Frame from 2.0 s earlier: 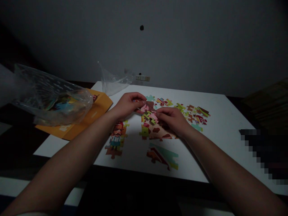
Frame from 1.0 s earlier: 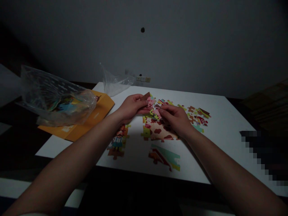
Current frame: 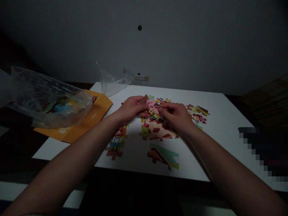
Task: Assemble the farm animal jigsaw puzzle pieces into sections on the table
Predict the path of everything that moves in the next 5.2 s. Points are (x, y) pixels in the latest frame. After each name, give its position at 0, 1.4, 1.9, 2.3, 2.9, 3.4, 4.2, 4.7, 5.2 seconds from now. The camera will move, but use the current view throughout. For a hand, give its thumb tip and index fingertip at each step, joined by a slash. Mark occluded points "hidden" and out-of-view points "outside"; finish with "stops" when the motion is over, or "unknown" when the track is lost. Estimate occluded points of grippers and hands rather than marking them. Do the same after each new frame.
pink pig puzzle section: (152, 107) (155, 106) (155, 107) (156, 109) (158, 101) (153, 108) (153, 112) stops
left hand: (153, 107)/(149, 105) (153, 108)/(152, 102) (153, 110)/(152, 106) (156, 109)/(155, 108) (158, 105)/(154, 104) (160, 115)/(155, 114) (154, 109)/(154, 115) (151, 106)/(156, 111) (144, 95)/(158, 110)
right hand: (156, 109)/(156, 111) (159, 105)/(163, 106) (159, 105)/(164, 106) (159, 105)/(160, 107) (153, 110)/(154, 108) (156, 108)/(156, 101) (156, 111)/(156, 106) (170, 97)/(155, 104) (178, 91)/(159, 101)

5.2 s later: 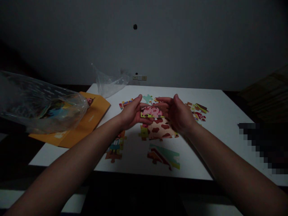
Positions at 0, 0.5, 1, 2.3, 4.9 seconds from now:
pink pig puzzle section: (152, 112) (151, 112) (151, 112) hidden (146, 120)
right hand: (175, 89)/(157, 100) (173, 91)/(157, 100) (174, 89)/(157, 100) (178, 89)/(167, 98) (198, 94)/(198, 99)

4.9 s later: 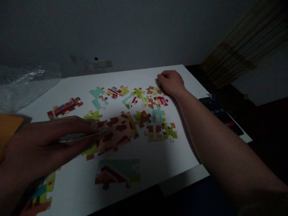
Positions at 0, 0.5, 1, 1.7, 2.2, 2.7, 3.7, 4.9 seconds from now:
pink pig puzzle section: (83, 134) (77, 135) (74, 125) (64, 129) (48, 138) (57, 120) (76, 134) hidden
left hand: (94, 137)/(94, 130) (94, 133)/(96, 131) (89, 121)/(85, 112) (73, 126)/(73, 113) (63, 133)/(71, 120) (72, 114)/(70, 108) (93, 127)/(94, 113) (74, 103)/(72, 97)

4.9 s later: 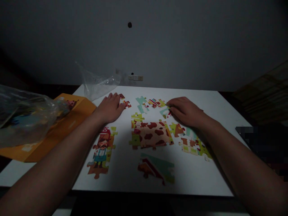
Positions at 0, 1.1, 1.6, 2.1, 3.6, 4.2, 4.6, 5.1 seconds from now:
mint puzzle piece with white cloud and red mark: (143, 109) (143, 109) (143, 109) (143, 109) (148, 112) (148, 109) (140, 102) (145, 106)
red-and-white striped roof puzzle piece: (153, 103) (158, 106) (158, 106) (157, 107) (159, 108) (162, 106) stops
left hand: (125, 103)/(122, 98) (122, 103)/(127, 100) (128, 111)/(134, 106) (135, 120)/(139, 119) (144, 116)/(147, 110) (146, 112)/(149, 109) (144, 103)/(142, 97) (131, 89)/(148, 94)
right hand: (170, 109)/(164, 107) (161, 112)/(158, 111) (159, 113)/(161, 104) (159, 113)/(160, 105) (162, 112)/(160, 111) (166, 110)/(163, 108) (166, 110)/(163, 109) (164, 112)/(162, 111)

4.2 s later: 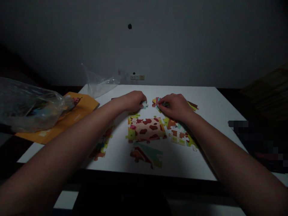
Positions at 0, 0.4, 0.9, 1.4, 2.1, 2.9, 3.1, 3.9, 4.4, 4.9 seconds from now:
mint puzzle piece with white cloud and red mark: (144, 105) (134, 98) (139, 102) (125, 92) (143, 120) (142, 120) (143, 119) (150, 110) stops
left hand: (142, 108)/(145, 105) (136, 98)/(135, 94) (124, 87)/(141, 91) (128, 92)/(126, 88) (141, 116)/(143, 116) (140, 114)/(144, 114) (139, 119)/(144, 114) (143, 117)/(146, 115) unknown

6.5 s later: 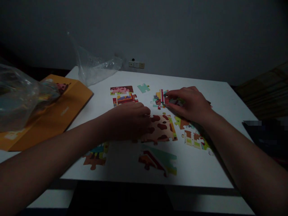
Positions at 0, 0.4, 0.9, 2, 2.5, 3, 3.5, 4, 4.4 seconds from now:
red-and-white striped roof puzzle piece: (162, 97) (162, 97) (167, 102) (170, 113) (182, 168) (142, 170) (137, 165) (142, 156) (131, 149)
right hand: (167, 104)/(162, 98) (167, 104)/(162, 97) (171, 110)/(170, 102) (176, 124)/(166, 110) (192, 182)/(179, 156) (146, 188)/(145, 165) (142, 180)/(139, 158) (136, 173)/(148, 163) (157, 166)/(157, 154)

